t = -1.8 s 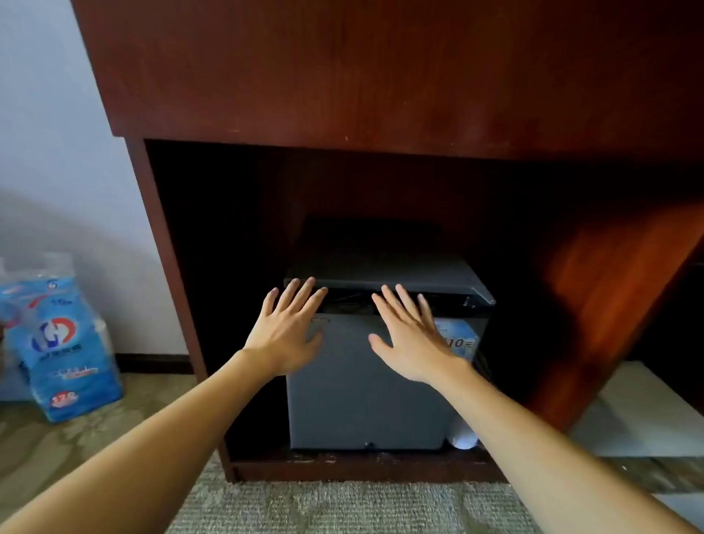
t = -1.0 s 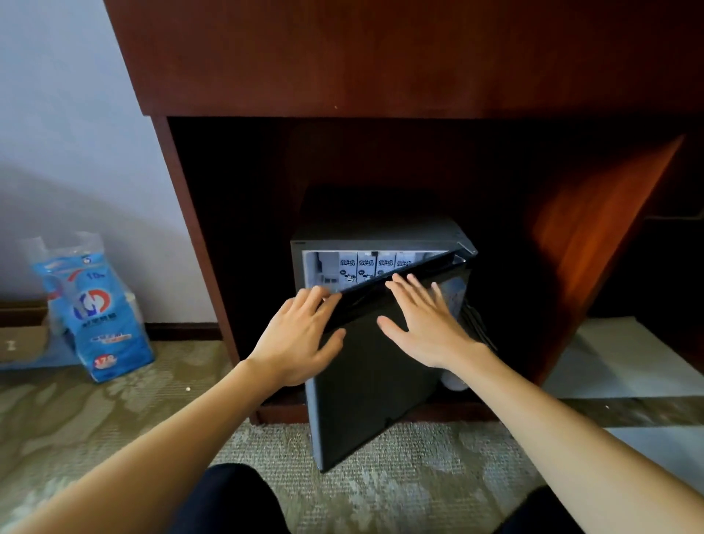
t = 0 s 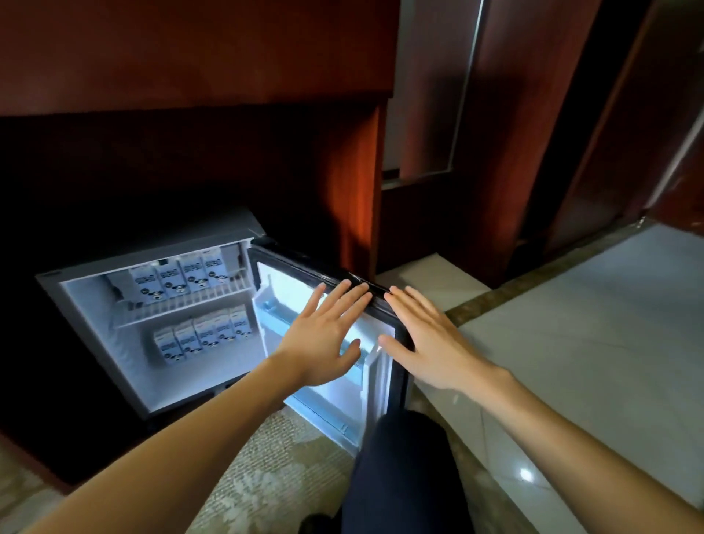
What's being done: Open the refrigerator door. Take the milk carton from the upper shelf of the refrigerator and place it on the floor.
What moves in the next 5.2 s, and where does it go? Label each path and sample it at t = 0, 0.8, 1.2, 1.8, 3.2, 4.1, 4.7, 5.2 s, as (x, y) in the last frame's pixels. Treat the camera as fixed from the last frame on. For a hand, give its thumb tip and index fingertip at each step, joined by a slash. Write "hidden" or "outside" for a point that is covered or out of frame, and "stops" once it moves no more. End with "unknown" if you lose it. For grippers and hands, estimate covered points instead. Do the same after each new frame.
dark mini fridge door: (324, 347) (345, 324) stops
small blue-white milk carton: (147, 283) (147, 283) (147, 283) (147, 283) (147, 282) (158, 302) (300, 346) (410, 397)
small blue-white milk carton: (216, 265) (216, 265) (216, 265) (216, 265) (212, 262) (185, 297) (330, 344) (435, 404)
left hand: (360, 339)/(367, 291) (363, 283)/(366, 246) (271, 319)/(271, 276) (156, 338)/(149, 305) (161, 287)/(141, 272) (160, 305)/(160, 298) (307, 340)/(298, 311) (409, 391)/(409, 373)
right hand: (382, 334)/(389, 289) (404, 288)/(405, 247) (329, 306)/(324, 266) (209, 324)/(203, 290) (199, 279)/(220, 257) (186, 304)/(190, 288) (329, 348)/(327, 316) (429, 409)/(428, 382)

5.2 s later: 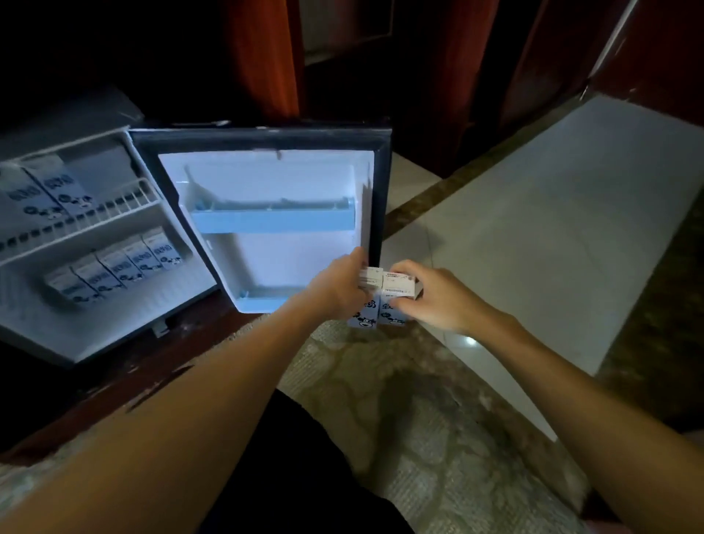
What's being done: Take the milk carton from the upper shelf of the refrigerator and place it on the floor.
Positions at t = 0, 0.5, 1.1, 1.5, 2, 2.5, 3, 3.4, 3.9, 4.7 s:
small blue-white milk carton: (367, 295) (398, 358) (399, 391) stops
small blue-white milk carton: (396, 297) (418, 367) (418, 391) stops
small blue-white milk carton: (28, 196) (28, 196) (28, 196) (28, 196) (28, 196) (28, 196) (28, 196) (28, 196) (28, 196) (21, 214)
left hand: (367, 289)/(364, 270) (401, 361)/(396, 345) (402, 394)/(391, 379) (396, 395)/(391, 365) (335, 310)/(333, 280) (181, 286)/(175, 247) (58, 279)/(49, 252) (52, 259)/(22, 229) (52, 228)/(19, 198) (31, 226)/(14, 203)
right hand: (390, 303)/(386, 276) (409, 371)/(411, 354) (419, 398)/(415, 383) (418, 388)/(418, 375) (375, 301)/(377, 278) (224, 260)/(221, 234) (101, 263)/(94, 234) (81, 246)/(71, 213) (73, 217)/(88, 171) (71, 213)/(66, 189)

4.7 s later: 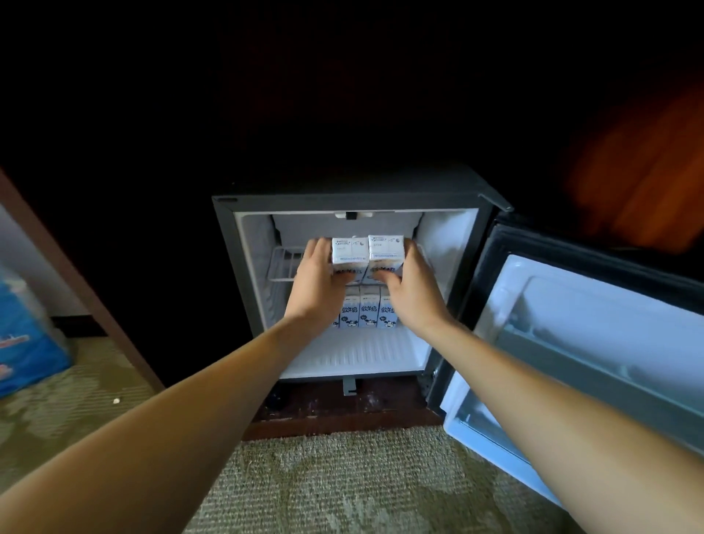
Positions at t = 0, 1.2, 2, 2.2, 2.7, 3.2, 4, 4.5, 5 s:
small blue-white milk carton: (350, 259) outside outside outside outside outside stops
small blue-white milk carton: (385, 257) outside outside outside outside hidden hidden hidden hidden
left hand: (347, 271)/(349, 247) outside outside outside outside outside (416, 398)/(416, 371) (347, 330)/(346, 303) (319, 318)/(317, 289)
right hand: (380, 270)/(387, 247) outside outside outside outside outside (454, 404)/(441, 381) (384, 334)/(375, 310) (376, 321)/(377, 283)

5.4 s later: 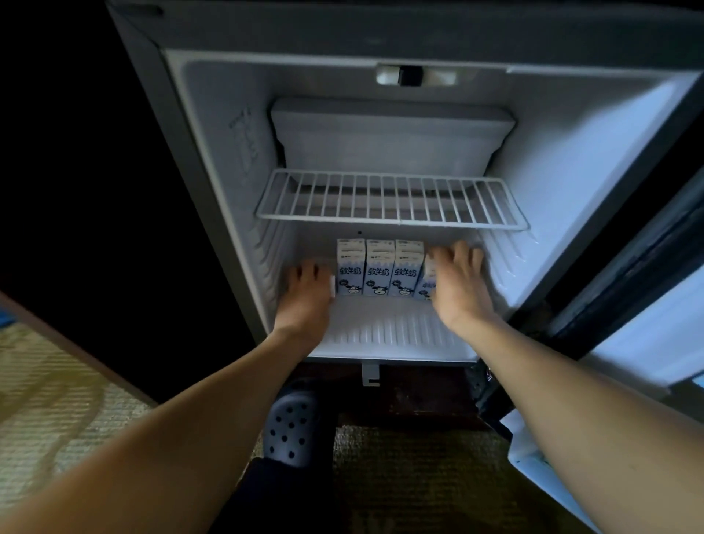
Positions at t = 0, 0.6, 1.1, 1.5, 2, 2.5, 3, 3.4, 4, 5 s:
small blue-white milk carton: (328, 286) (405, 374) hidden hidden outside outside outside outside stops
small blue-white milk carton: (428, 275) (476, 387) hidden hidden hidden outside outside outside stops
left hand: (319, 298)/(324, 274) (425, 346)/(427, 343) unknown
right hand: (445, 289)/(438, 259) (480, 381)/(488, 336) unknown

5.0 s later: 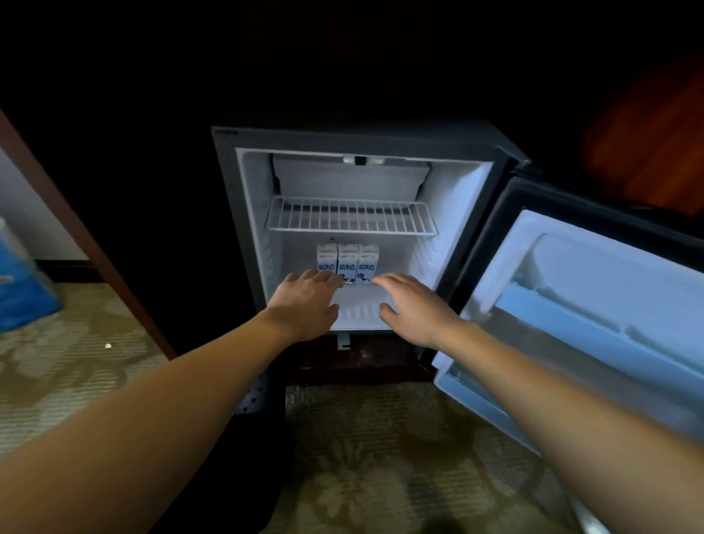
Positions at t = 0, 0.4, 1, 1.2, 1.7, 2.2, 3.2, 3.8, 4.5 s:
small blue-white milk carton: (327, 259) (327, 259) (333, 267) (334, 278) (391, 321) (689, 502) outside outside outside
small blue-white milk carton: (367, 263) (367, 263) (365, 281) (370, 294) (450, 355) outside outside outside outside
left hand: (339, 303)/(341, 277) (331, 285)/(331, 254) (326, 279)/(322, 257) (327, 284)/(324, 265) (408, 313)/(410, 291) outside outside outside outside
right hand: (381, 299)/(373, 273) (359, 283)/(355, 257) (377, 290)/(370, 271) (376, 296)/(376, 282) (453, 359)/(453, 332) outside outside outside outside

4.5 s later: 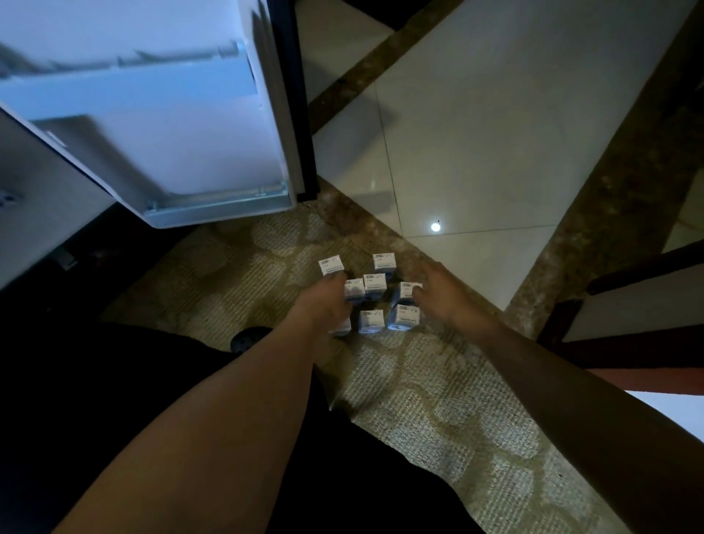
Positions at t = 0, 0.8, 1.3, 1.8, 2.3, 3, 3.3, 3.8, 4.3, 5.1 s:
small blue-white milk carton: outside outside outside outside outside outside outside (68, 150) (380, 195) (452, 318)
left hand: (349, 301)/(344, 279) (111, 203)/(106, 159) outside outside outside outside outside (59, 190)/(23, 157) (374, 221)/(351, 195) (407, 315)/(408, 306)
right hand: (412, 287)/(408, 269) (183, 187)/(175, 149) outside outside outside outside outside (64, 162)/(40, 112) (386, 199)/(376, 157) (452, 321)/(452, 299)

